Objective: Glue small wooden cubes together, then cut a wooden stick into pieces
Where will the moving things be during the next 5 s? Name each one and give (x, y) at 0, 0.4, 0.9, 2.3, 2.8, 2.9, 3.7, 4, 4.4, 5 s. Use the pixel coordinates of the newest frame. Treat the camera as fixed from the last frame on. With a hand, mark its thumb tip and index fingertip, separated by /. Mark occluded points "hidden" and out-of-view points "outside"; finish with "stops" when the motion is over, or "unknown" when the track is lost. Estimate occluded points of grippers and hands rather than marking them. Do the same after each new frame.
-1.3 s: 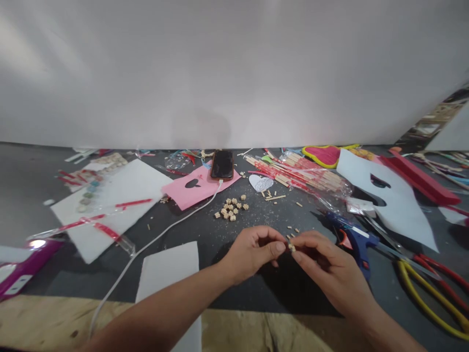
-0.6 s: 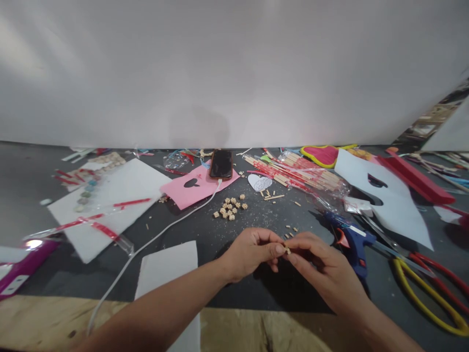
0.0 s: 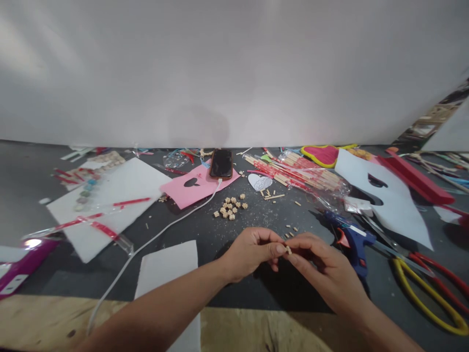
small wooden cube: (289, 250) (289, 251) (289, 251) (288, 253) (289, 253) (289, 252) (288, 251) (288, 254) (289, 251) (278, 261)
left hand: (289, 247)/(286, 251) (289, 249)/(285, 253) (291, 249)/(286, 255) (289, 254)/(287, 256) (288, 253)/(288, 255) (287, 252)/(287, 256) (287, 251)/(287, 255) (288, 252)/(286, 255) (283, 240)/(280, 248) (267, 233)/(275, 227)

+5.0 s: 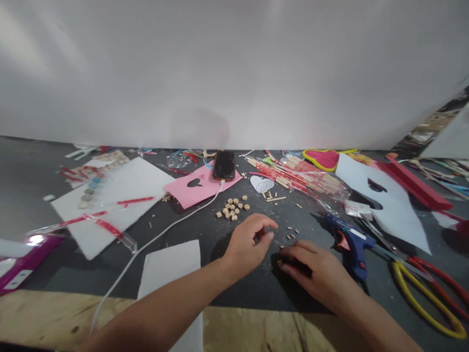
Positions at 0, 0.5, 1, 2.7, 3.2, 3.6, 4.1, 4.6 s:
blue hot glue gun: (353, 242) (353, 242) (353, 242) (380, 269) (370, 288) (353, 289) (344, 285) (344, 286)
left hand: (269, 234)/(277, 228) (277, 238)/(274, 232) (274, 230)/(278, 233) (278, 238)/(277, 239) (284, 241)/(283, 232) (286, 243)/(281, 237) stops
right hand: (286, 261)/(280, 256) (306, 234)/(297, 229) (302, 230)/(297, 232) (375, 271)/(372, 260) (359, 304)/(348, 279) (346, 300)/(332, 287) (338, 296)/(326, 288) (336, 298)/(325, 288)

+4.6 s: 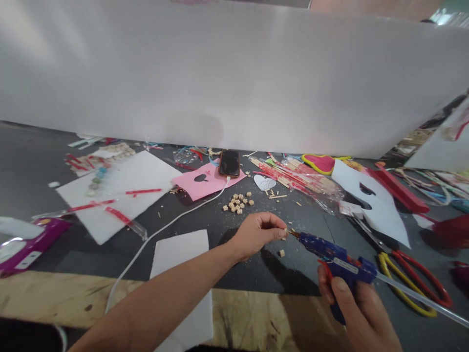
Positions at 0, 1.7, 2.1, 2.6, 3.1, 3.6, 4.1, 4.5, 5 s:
small wooden cube: (281, 253) (281, 253) (281, 253) (283, 247) (298, 238) stops
blue hot glue gun: (340, 267) (355, 236) stops
short wooden stick piece: (287, 231) (287, 230) (287, 229) (286, 227) (295, 238) hidden hidden hidden hidden
left hand: (291, 233)/(286, 229) (290, 231)/(284, 226) (289, 230)/(284, 226) (288, 227)/(283, 224) (295, 239)/(294, 238) (295, 240)/(296, 241) (295, 239)/(292, 235) (299, 240)/(298, 247) (300, 241)/(294, 248)
right hand: (333, 277)/(322, 271) (363, 241)/(372, 258) (303, 257)/(294, 252) (287, 247)/(284, 249) (298, 238)/(297, 241) (296, 239)/(294, 241) (299, 238)/(296, 240) (301, 241)/(297, 241) (297, 245)/(294, 243)

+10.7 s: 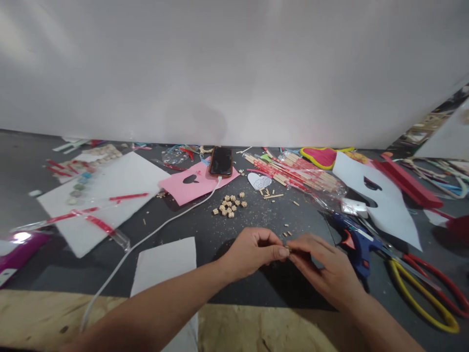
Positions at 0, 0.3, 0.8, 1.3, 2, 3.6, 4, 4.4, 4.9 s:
small wooden cube: (287, 249) (279, 258) (275, 261) stops
blue hot glue gun: (358, 241) (358, 241) (358, 241) (358, 241) (358, 241) (398, 268) (358, 272) (335, 277) (332, 274)
left hand: (291, 249)/(283, 253) (264, 214)/(263, 219) (267, 232)/(274, 230) (269, 230)/(272, 215) (279, 234)/(277, 235) (278, 234)/(277, 231) (277, 230)/(275, 228) (277, 229)/(276, 227) (279, 233)/(278, 230)
right hand: (295, 253)/(288, 247) (286, 259)/(278, 256) (304, 238)/(297, 231) (299, 230)/(289, 224) (285, 231)/(278, 229) (401, 282)/(388, 273) (336, 292)/(328, 277) (328, 294)/(314, 295) (322, 292)/(313, 301)

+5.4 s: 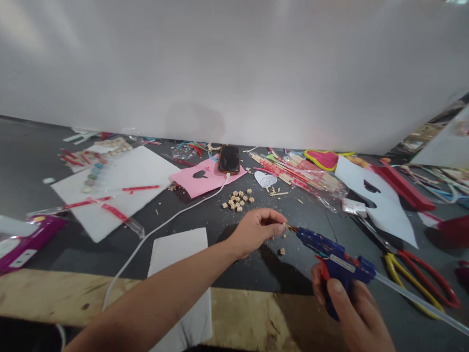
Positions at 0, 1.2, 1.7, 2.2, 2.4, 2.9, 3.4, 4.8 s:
small wooden cube: (282, 251) (282, 251) (282, 251) (282, 251) (282, 251) (285, 247) (300, 239) (298, 235)
blue hot glue gun: (336, 263) (336, 265) (342, 250) (346, 239) (348, 235) stops
short wooden stick piece: (287, 225) (285, 226) (283, 223) (285, 225) (284, 223) (283, 220) (293, 237) (292, 234)
left hand: (290, 228)/(287, 224) (288, 227)/(284, 223) (287, 225)/(283, 221) (287, 226)/(284, 222) (287, 225)/(283, 221) (287, 221)/(282, 219) (292, 238)/(293, 236) (290, 237)/(291, 236)

